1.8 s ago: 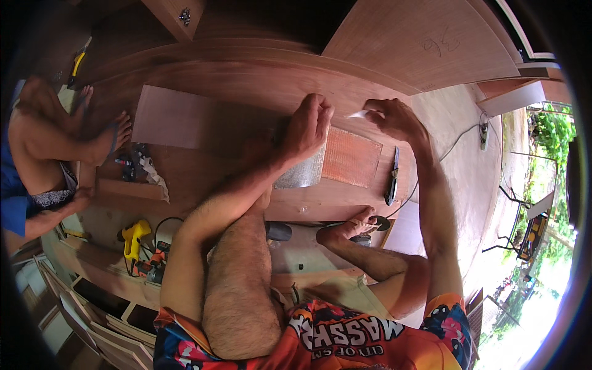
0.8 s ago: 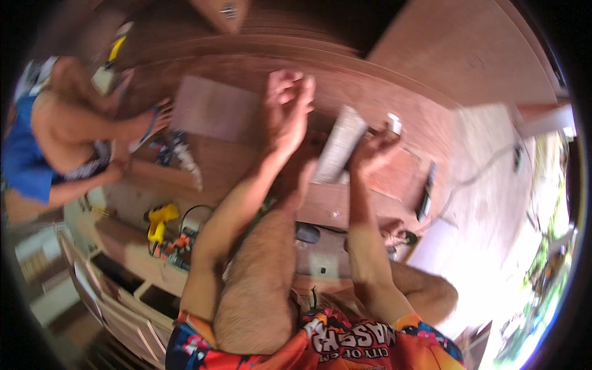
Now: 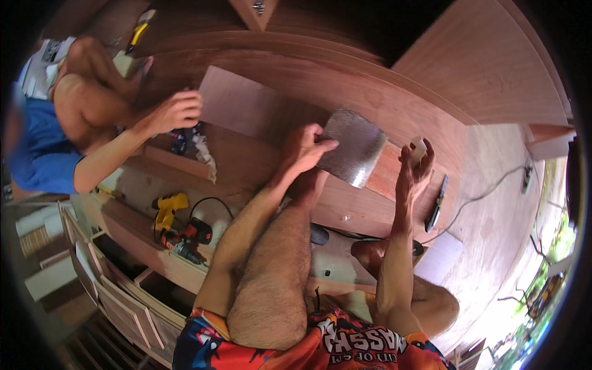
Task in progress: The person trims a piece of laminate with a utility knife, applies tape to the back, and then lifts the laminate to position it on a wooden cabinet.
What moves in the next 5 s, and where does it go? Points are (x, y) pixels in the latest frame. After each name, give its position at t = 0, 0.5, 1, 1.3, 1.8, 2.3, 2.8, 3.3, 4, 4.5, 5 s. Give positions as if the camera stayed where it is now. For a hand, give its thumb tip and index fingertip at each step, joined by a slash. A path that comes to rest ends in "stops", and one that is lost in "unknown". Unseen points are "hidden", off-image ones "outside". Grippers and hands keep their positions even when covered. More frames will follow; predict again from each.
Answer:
flexible wood-grain laminate sheet: (291, 125) (311, 127) (307, 123) (330, 131) (325, 131) (322, 134) (317, 135) (313, 133) (318, 135) stops
roll of masking tape: (417, 151) (415, 141) (401, 138) (400, 129) (379, 118) (377, 115) (365, 112) stops
left hand: (339, 144)/(325, 138) (338, 144)/(328, 141) (341, 144)/(328, 135) (344, 144)/(330, 134) (341, 146)/(327, 133) (283, 136)/(290, 135) (301, 145)/(301, 142) (297, 147)/(297, 145) (301, 150)/(302, 147) (301, 150)/(301, 148) (306, 159)/(308, 158)
right hand: (410, 148)/(425, 140) (402, 139)/(417, 125) (389, 142)/(401, 125) (386, 133)/(396, 117) (364, 131)/(371, 109) (357, 128)/(367, 107) (349, 126)/(359, 104) stops

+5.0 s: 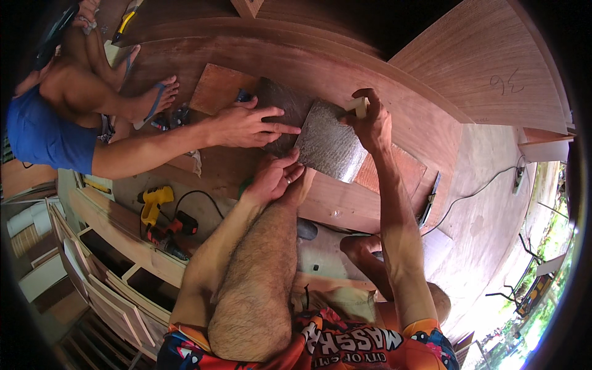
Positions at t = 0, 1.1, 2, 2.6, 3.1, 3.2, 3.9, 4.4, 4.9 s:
flexible wood-grain laminate sheet: (310, 128) (313, 126) (322, 133) (318, 132) (321, 136) (318, 138) (319, 135) (318, 127) (316, 127)
roll of masking tape: (360, 107) (361, 118) (342, 115) (329, 101) (316, 103) (312, 107) (316, 108) (326, 109) (355, 119)
left hand: (294, 151)/(296, 150) (307, 147)/(305, 138) (307, 144)/(306, 139) (308, 146)/(306, 141) (311, 146)/(306, 137) (310, 148)/(305, 138) (308, 147)/(304, 138) stops
right hand: (342, 118)/(356, 97) (348, 105)/(342, 102) (293, 95)/(324, 106) (291, 93)/(308, 98) (277, 93)/(295, 97) (272, 92)/(295, 98) (277, 92)/(303, 94) (314, 116)/(319, 105) (340, 117)/(347, 102)

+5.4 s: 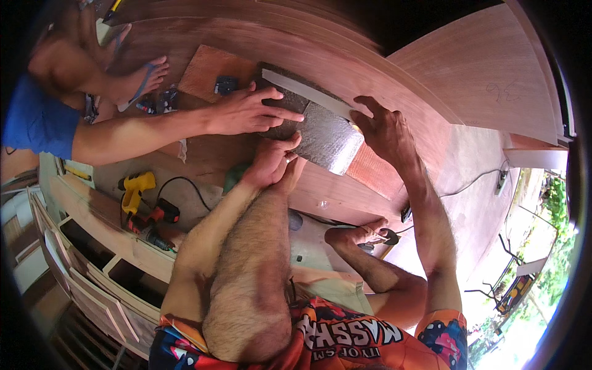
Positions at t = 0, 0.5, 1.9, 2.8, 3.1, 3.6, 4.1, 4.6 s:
flexible wood-grain laminate sheet: (307, 117) (311, 117) (306, 120) (305, 117) (318, 127) (310, 123) (311, 125) (316, 126)
roll of masking tape: (363, 120) (374, 127) (373, 127) (370, 125) (371, 127) (371, 127) (368, 124) (379, 134)
left hand: (297, 136)/(295, 129) (295, 138)/(291, 127) (284, 136)/(282, 153) (281, 153)/(270, 161) (314, 85)/(318, 72) (309, 104)/(308, 94) (328, 114)/(322, 97) (347, 134)/(352, 118)
right hand: (354, 113)/(358, 103) (360, 127)/(369, 115) (356, 122)/(361, 126) (354, 121)/(359, 125) (355, 122)/(360, 126) (355, 122)/(360, 126) (354, 121)/(359, 126) (369, 132)/(371, 132)

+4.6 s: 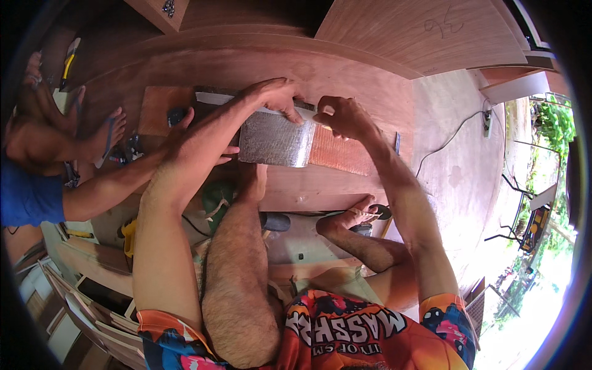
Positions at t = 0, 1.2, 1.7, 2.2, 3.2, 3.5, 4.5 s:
flexible wood-grain laminate sheet: (254, 129) (227, 128) (227, 128) (227, 128) (227, 128) (227, 128) (233, 122)
roll of masking tape: (327, 115) (337, 111) (293, 132) (282, 139) (263, 141) (259, 142) hidden
left hand: (296, 126)/(298, 108) (321, 99)/(315, 93) (276, 119)/(272, 117) (217, 115)/(220, 116) (191, 124)/(185, 127) (192, 125)/(187, 131) (196, 128)/(184, 125)
right hand: (315, 117)/(320, 116) (329, 120)/(328, 92) (281, 143)/(282, 85) (263, 141)/(270, 117) (251, 139)/(259, 147) (248, 139)/(260, 147) (247, 144)/(258, 143)

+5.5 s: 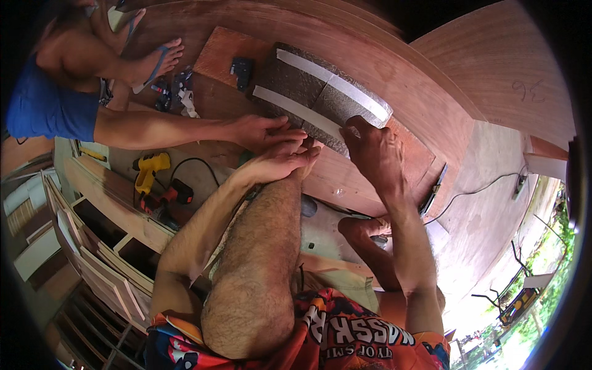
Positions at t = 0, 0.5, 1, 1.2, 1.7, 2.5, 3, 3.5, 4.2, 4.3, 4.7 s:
roll of masking tape: (354, 135) (361, 144) (366, 145) (373, 148) (379, 146) (379, 149) (375, 149) (375, 148) (463, 150) (494, 153) hidden
left hand: (314, 160)/(313, 148) (309, 134)/(309, 128) (307, 131)/(306, 129) (307, 131)/(307, 129) (300, 126)/(303, 119) (300, 113)/(302, 110) (305, 137)/(299, 142) (368, 140)/(371, 129) (359, 137)/(374, 127) (366, 138)/(376, 126) (364, 160)/(381, 138)
right hand: (344, 131)/(351, 128) (351, 148)/(346, 133) (360, 153)/(345, 133) (364, 155)/(343, 133) (346, 156)/(336, 129) (363, 145)/(373, 149) (362, 145)/(368, 149) (371, 145)/(369, 148) (371, 150)/(368, 146) (384, 148)/(380, 142) unknown

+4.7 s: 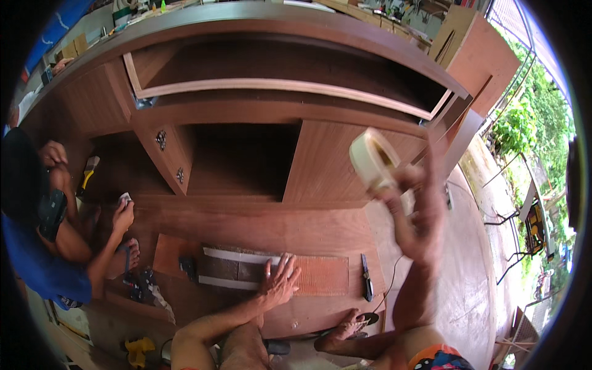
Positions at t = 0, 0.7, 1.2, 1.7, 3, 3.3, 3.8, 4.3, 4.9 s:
flexible wood-grain laminate sheet: (242, 270) (248, 266) (248, 266) (248, 266) (248, 266) (248, 266) (247, 264) (251, 253) (253, 248)
long reddish plywood board: (323, 276) (323, 276) (323, 276) (323, 276) (307, 280) (319, 277) (308, 280) stops
small dark blue hardware packet: (189, 267) (189, 267) (184, 250) (185, 302) (179, 300) stops
left hand: (296, 290)/(298, 270) (199, 274)/(196, 271) (196, 247)/(181, 245) (182, 290)/(173, 285) (227, 283)/(230, 284) (217, 283)/(203, 279) (198, 278)/(195, 277) (200, 263)/(194, 266) (220, 252)/(221, 256)
right hand: (388, 181)/(404, 138) (255, 261)/(265, 227) (296, 253)/(302, 238) (308, 270)/(311, 251) (296, 270)/(297, 248) (303, 261)/(299, 248) (294, 260)/(290, 248) (301, 250)/(292, 239) (301, 253)/(294, 242)

